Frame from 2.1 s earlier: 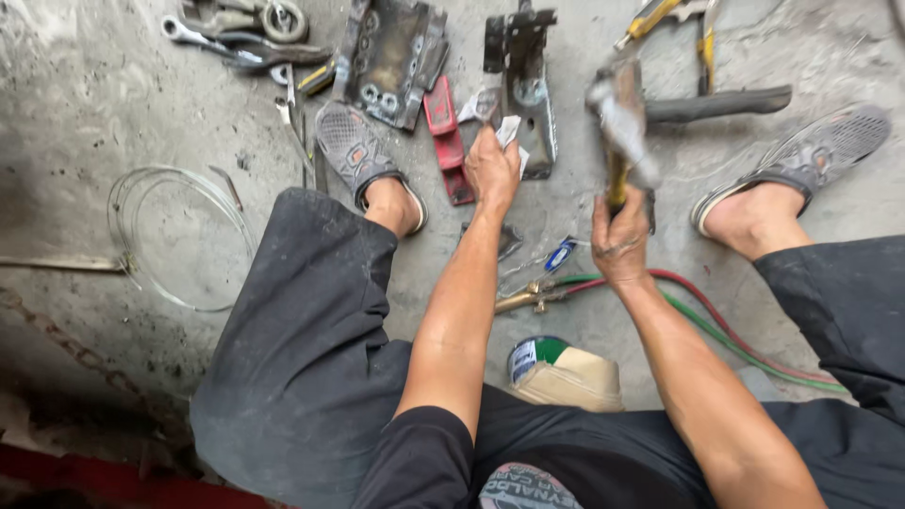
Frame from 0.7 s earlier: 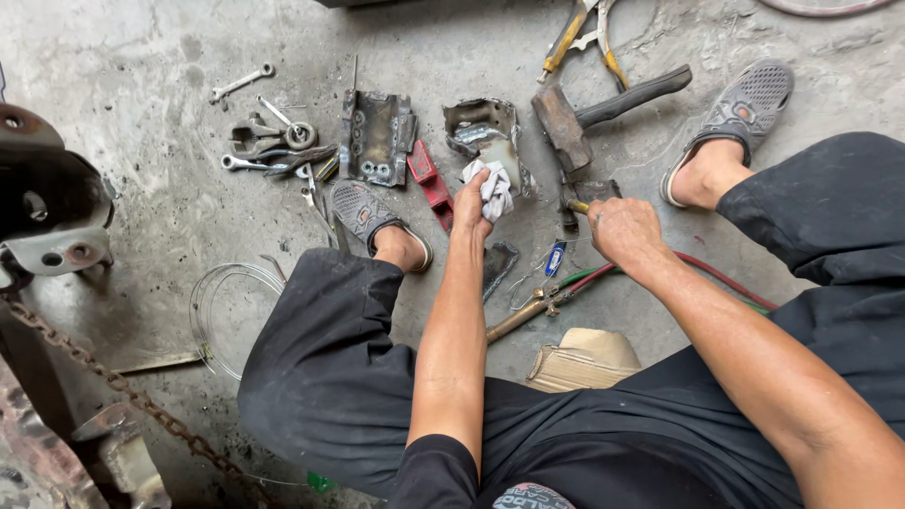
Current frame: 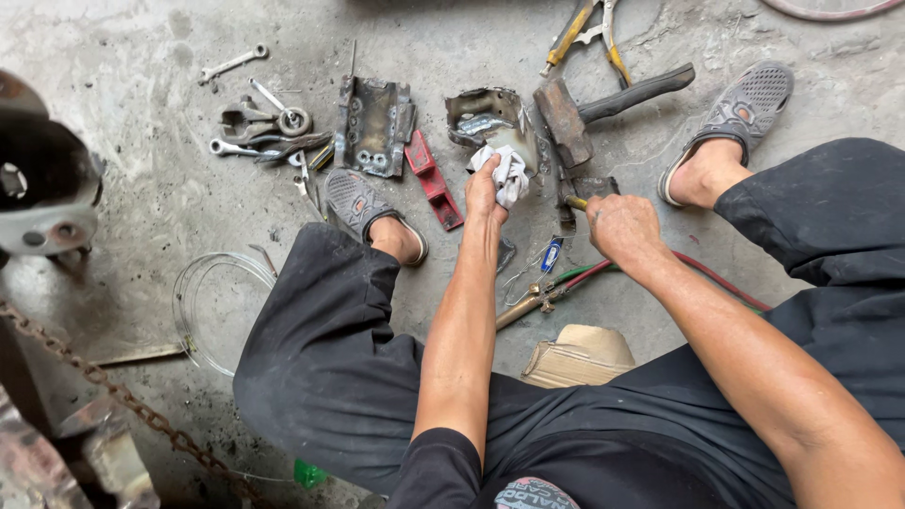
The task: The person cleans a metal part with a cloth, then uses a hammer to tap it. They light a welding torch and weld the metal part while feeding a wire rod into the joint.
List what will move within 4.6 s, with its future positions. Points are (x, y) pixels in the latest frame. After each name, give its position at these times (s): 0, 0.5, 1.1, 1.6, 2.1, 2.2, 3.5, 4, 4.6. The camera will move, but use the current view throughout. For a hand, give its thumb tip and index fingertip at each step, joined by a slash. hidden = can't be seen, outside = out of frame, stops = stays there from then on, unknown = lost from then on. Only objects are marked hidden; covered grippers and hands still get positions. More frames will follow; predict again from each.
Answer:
white cloth rag: (505, 171) (498, 187) (436, 209) (478, 204) (500, 198) (490, 189) (444, 85) outside outside
small yellow-handled hammer: (581, 204) (582, 204) (618, 214) (636, 191) (637, 187) (638, 183) hidden (639, 183) (639, 183)
brass welding torch: (519, 311) (519, 311) (519, 311) (519, 311) (519, 311) (519, 311) (506, 330) (545, 286) (811, 228)
steel bracket with loop: (491, 124) (492, 112) (503, 149) stops
left hand: (497, 145)/(505, 143) (488, 161)/(498, 156) (437, 216)/(429, 209) (476, 213)/(471, 199) (493, 220)/(487, 201) (485, 205)/(475, 190) (436, 166)/(406, 121) (77, 440)/outside (552, 245)/(550, 232)
right hand: (601, 217)/(601, 214) (594, 219)/(598, 222) (639, 219)/(646, 205) (643, 233)/(657, 205) (647, 224)/(667, 206) (648, 214)/(668, 203) (555, 315)/(534, 301) (602, 274)/(610, 255) (730, 236)/(697, 201)

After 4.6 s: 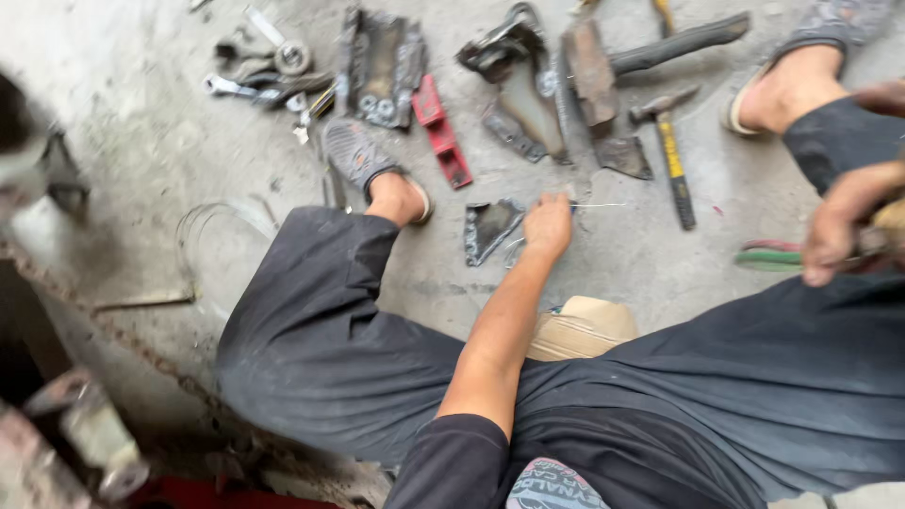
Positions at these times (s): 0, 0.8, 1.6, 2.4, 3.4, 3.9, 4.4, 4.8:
brass welding torch: (888, 233) outside (778, 60) (717, 141) (618, 156) (601, 152) (596, 162) (752, 108)
blue lighter: (563, 214) (569, 210) (641, 186) (427, 12) (359, 53) (363, 54) (349, 52) (522, 141)
left hand: (563, 210)/(563, 196) (563, 210)/(561, 209) (649, 152)/(660, 154) outside (326, 6)/(383, 28) (337, 18)/(396, 31) (317, 14)/(369, 27) (550, 136)/(526, 153)
right hand: (771, 224)/(737, 178) outside/(857, 119) (685, 199)/(721, 66) (706, 227)/(694, 118) (715, 245)/(691, 154) (710, 247)/(686, 156) (698, 254)/(672, 160) (767, 210)/(790, 92)

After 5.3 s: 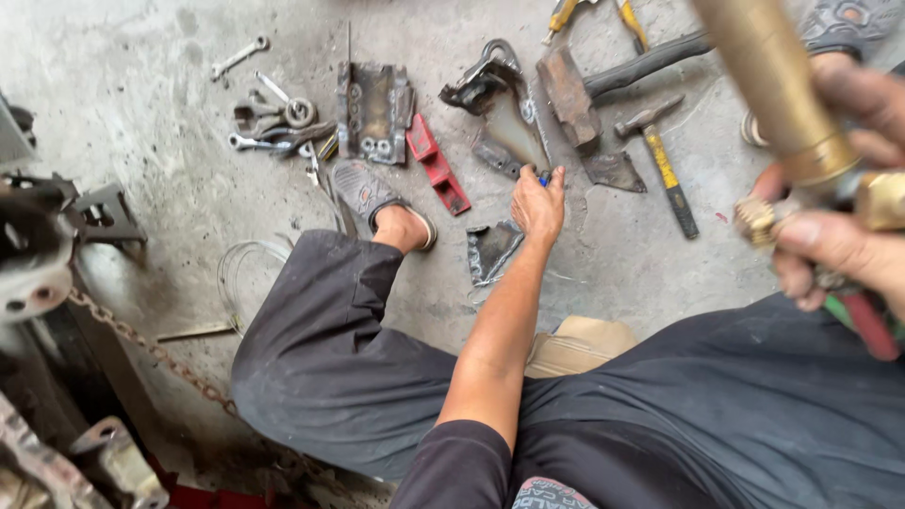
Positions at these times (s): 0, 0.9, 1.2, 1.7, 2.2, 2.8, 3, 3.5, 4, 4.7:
brass welding torch: (771, 78) (750, 98) (733, 103) (716, 87) (706, 64) (713, 66) (694, 70) (696, 68) (675, 71) (677, 86)
blue lighter: (544, 180) hidden hidden (520, 194) (478, 139) (521, 195) (523, 191) (531, 206) (560, 189) (522, 193)
steel bracket with loop: (502, 116) (502, 116) (502, 116) (502, 116) (455, 104) (486, 127) (484, 125) (499, 129) (517, 124) (493, 124)
black-handled sledgehammer: (594, 88) (603, 73) (558, 111) (549, 122) stops
left hand: (561, 169)/(535, 166) (593, 89)/(591, 86) (555, 125)/(553, 119) (540, 185)/(516, 198) (493, 135)/(483, 148) (531, 184)/(525, 190) (538, 184)/(532, 189) (542, 191)/(534, 184) (575, 183)/(564, 189) (533, 176)/(531, 188)
right hand: (799, 230)/(823, 101) (801, 284)/(851, 160) (787, 284)/(824, 165) (763, 244)/(785, 121) (753, 223)/(759, 107) (744, 205)/(760, 97) (743, 200)/(752, 95) (739, 189)/(761, 73) (731, 194)/(740, 89) (718, 197)/(729, 91)

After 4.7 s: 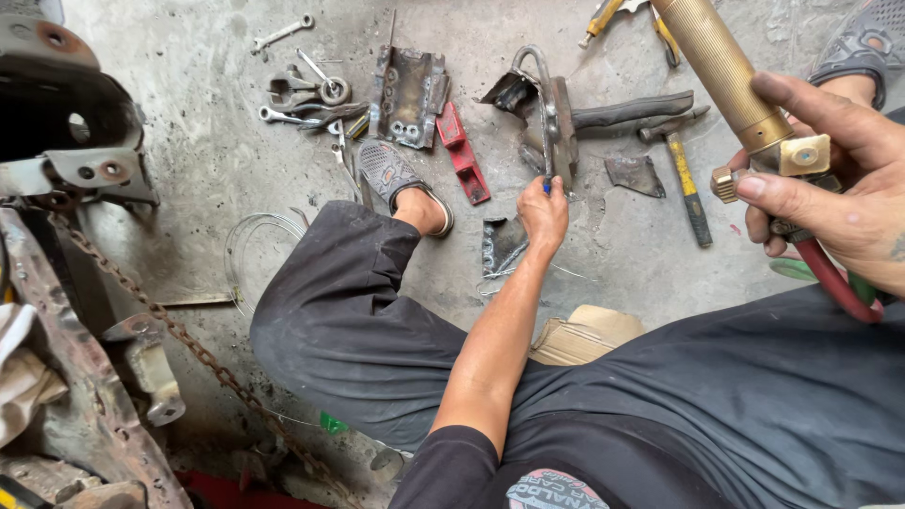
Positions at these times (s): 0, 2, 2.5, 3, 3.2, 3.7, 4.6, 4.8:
brass welding torch: (721, 71) (785, 155) (836, 80) (881, 74) (893, 152) (759, 79) (697, 176) (693, 181)
blue lighter: (547, 185) (575, 265) stops
steel bracket with loop: (530, 110) (521, 133) stops
triangular steel plate with holes: (501, 245) (495, 213) (491, 181) (469, 167) (495, 148) (508, 145) (520, 143) (521, 142)
left hand: (558, 174)/(553, 185) (476, 211)/(473, 206) (467, 182)/(473, 180) (481, 173)/(459, 152) (505, 152)/(484, 132) (524, 159)/(498, 144) (537, 166)/(517, 147) (538, 165)/(520, 147)
right hand: (752, 178)/(770, 79) (760, 164)/(772, 76) (775, 148)/(781, 61) (820, 114)/(826, 22) (846, 114)/(844, 19) (788, 190)/(799, 95) (729, 283)/(728, 206) (724, 287)/(724, 209)

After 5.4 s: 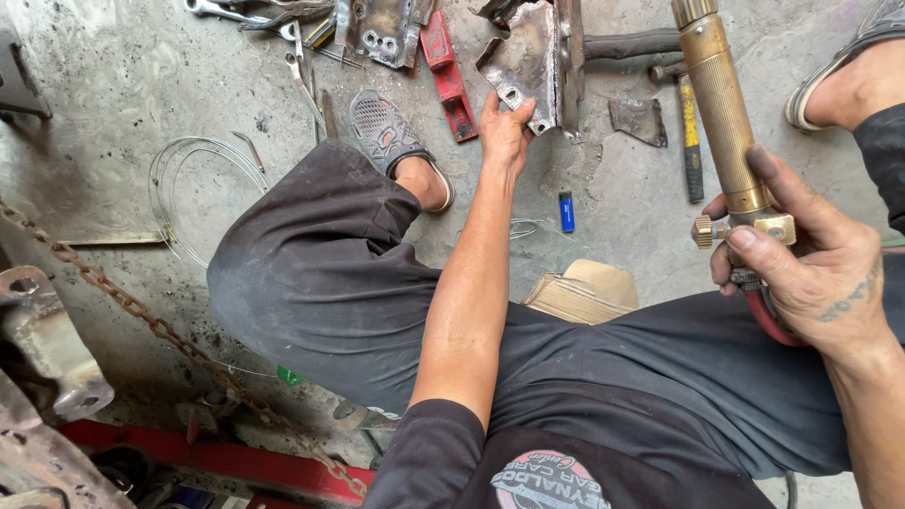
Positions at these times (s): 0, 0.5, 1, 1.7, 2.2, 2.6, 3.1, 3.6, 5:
brass welding torch: (723, 113) (726, 111) (716, 117) (709, 117) stops

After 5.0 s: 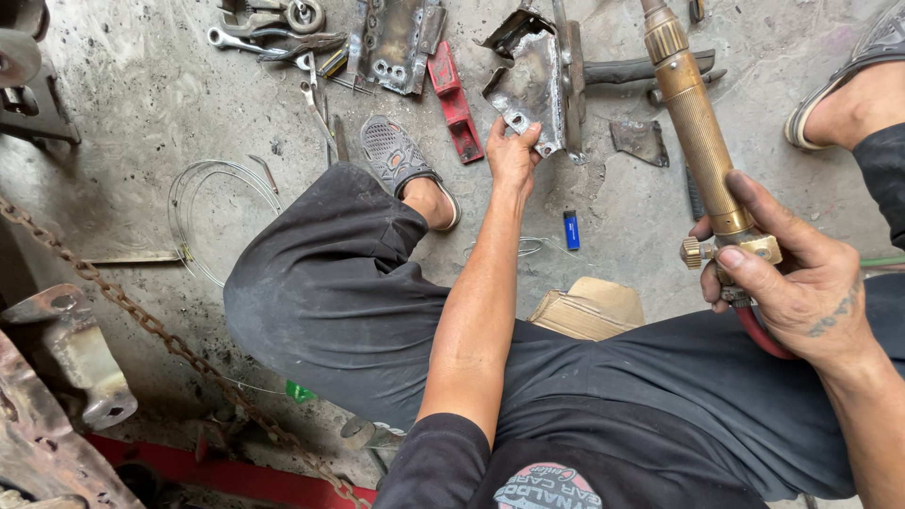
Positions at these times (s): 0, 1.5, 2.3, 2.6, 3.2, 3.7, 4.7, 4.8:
brass welding torch: (700, 148) (705, 138) (694, 124) (663, 141) (652, 139) stops
right hand: (727, 256)/(730, 180) (739, 258)/(739, 181) (724, 227)/(722, 164) (686, 230)/(691, 160) (671, 229)/(673, 160) stops

